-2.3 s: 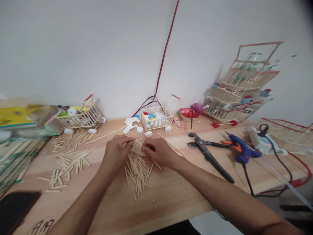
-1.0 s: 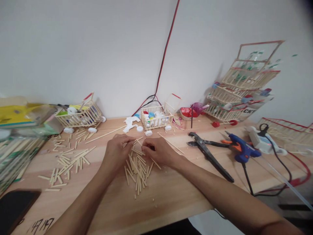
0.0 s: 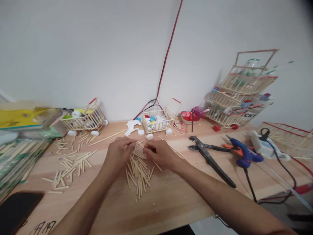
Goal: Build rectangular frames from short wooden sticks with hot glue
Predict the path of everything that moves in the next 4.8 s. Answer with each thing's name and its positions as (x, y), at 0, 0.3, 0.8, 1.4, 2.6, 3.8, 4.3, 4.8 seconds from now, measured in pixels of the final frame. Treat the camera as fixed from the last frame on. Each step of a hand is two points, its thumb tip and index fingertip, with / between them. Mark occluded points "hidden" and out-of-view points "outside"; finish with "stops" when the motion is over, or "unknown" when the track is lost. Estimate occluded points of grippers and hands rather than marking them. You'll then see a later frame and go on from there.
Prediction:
U-shaped wooden stick frame: (145, 156) (144, 155) (145, 154) (153, 153) (154, 167) (154, 168) (138, 146) (132, 138)
left hand: (135, 143)/(139, 143) (133, 138)/(136, 137) (131, 142)/(135, 143) (135, 141)/(137, 138) (149, 150)/(148, 147) (149, 153)/(147, 152) (126, 137)/(123, 135) (116, 132)/(113, 130)
right hand: (146, 150)/(145, 155) (146, 149)/(146, 154) (149, 146)/(150, 151) (154, 143)/(157, 149) (156, 156)/(156, 161) (155, 159)/(155, 164) (174, 134)/(170, 137) (168, 143)/(167, 146)

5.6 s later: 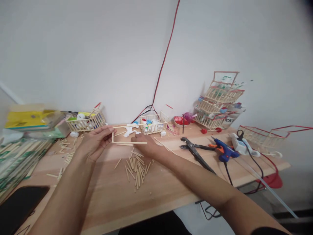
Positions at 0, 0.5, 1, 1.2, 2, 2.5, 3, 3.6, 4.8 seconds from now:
U-shaped wooden stick frame: (130, 134) (132, 136) (139, 142) (139, 140) (141, 142) (145, 144) (146, 145) (148, 148) (138, 167)
short wooden stick: (135, 137) (138, 140) (158, 144) (158, 143) (159, 141) (163, 138) (163, 138) (164, 139) (151, 146)
left hand: (113, 130)/(112, 127) (116, 131)/(115, 129) (126, 134)/(123, 134) (126, 133)/(123, 134) (129, 135)/(126, 134) (132, 137)/(129, 136) (135, 139)/(132, 135) (137, 142)/(135, 138) (147, 153)/(148, 154)
right hand: (137, 146)/(134, 144) (143, 146)/(141, 145) (156, 143)/(154, 143) (155, 143)/(152, 141) (157, 142)/(155, 143) (161, 137)/(159, 141) (160, 137)/(163, 142) (160, 137)/(163, 143) (147, 145)/(151, 148)

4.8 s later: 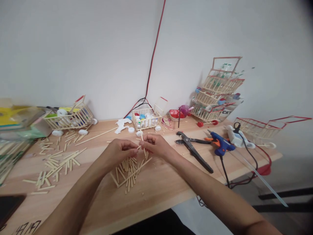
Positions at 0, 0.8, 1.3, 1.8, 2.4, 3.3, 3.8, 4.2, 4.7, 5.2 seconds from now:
U-shaped wooden stick frame: (129, 167) (128, 164) (127, 163) (127, 162) (128, 163) (128, 163) (125, 161) stops
blue hot glue gun: (221, 144) (221, 144) (222, 142) (224, 143) (224, 143) (188, 127) (159, 130) (157, 135) stops
short wooden stick: (143, 144) (149, 158) (152, 164) stops
left hand: (139, 151)/(140, 152) (135, 147)/(135, 148) (135, 146)/(134, 144) (136, 147)/(134, 145) (136, 147)/(135, 145) (135, 146)/(134, 149) (132, 143)/(131, 146) stops
right hand: (139, 143)/(143, 146) (155, 158)/(156, 159) (223, 145)/(220, 146) (237, 153)/(232, 152) (226, 147)/(221, 150) (185, 133)/(181, 137) (159, 133)/(155, 141) (157, 137)/(155, 149) (157, 138)/(157, 151) (156, 138)/(158, 152)

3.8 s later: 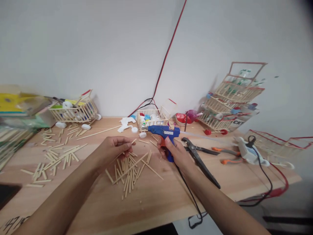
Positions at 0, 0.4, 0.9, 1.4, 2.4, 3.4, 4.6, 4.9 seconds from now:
blue hot glue gun: (165, 134) (162, 139) (161, 139) (161, 140) (161, 140) (161, 140) (163, 137) (162, 138)
right hand: (166, 137)/(159, 145) (162, 142)/(158, 154) (163, 142)/(160, 156) (162, 143)/(161, 157) (161, 143)/(164, 161) (161, 144)/(164, 161) (166, 138)/(159, 151) (165, 139)/(159, 152)

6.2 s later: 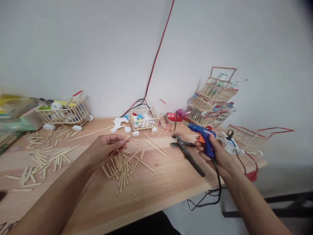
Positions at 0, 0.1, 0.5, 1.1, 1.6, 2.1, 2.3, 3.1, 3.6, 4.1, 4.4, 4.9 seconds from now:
blue hot glue gun: (204, 136) (216, 140) (227, 149) (220, 147) (218, 147) (215, 147) stops
short wooden stick: (146, 166) (146, 166) (146, 166) (146, 166) (146, 166) (146, 166) (143, 164) (156, 147) (157, 145) (159, 142) (159, 140) (146, 137)
right hand: (206, 134)/(199, 140) (216, 138)/(211, 140) (226, 149)/(225, 148) (224, 153)/(224, 151) (221, 155)/(219, 151) (150, 159)/(150, 158) (144, 166)/(147, 165) (155, 140)/(156, 143) unknown

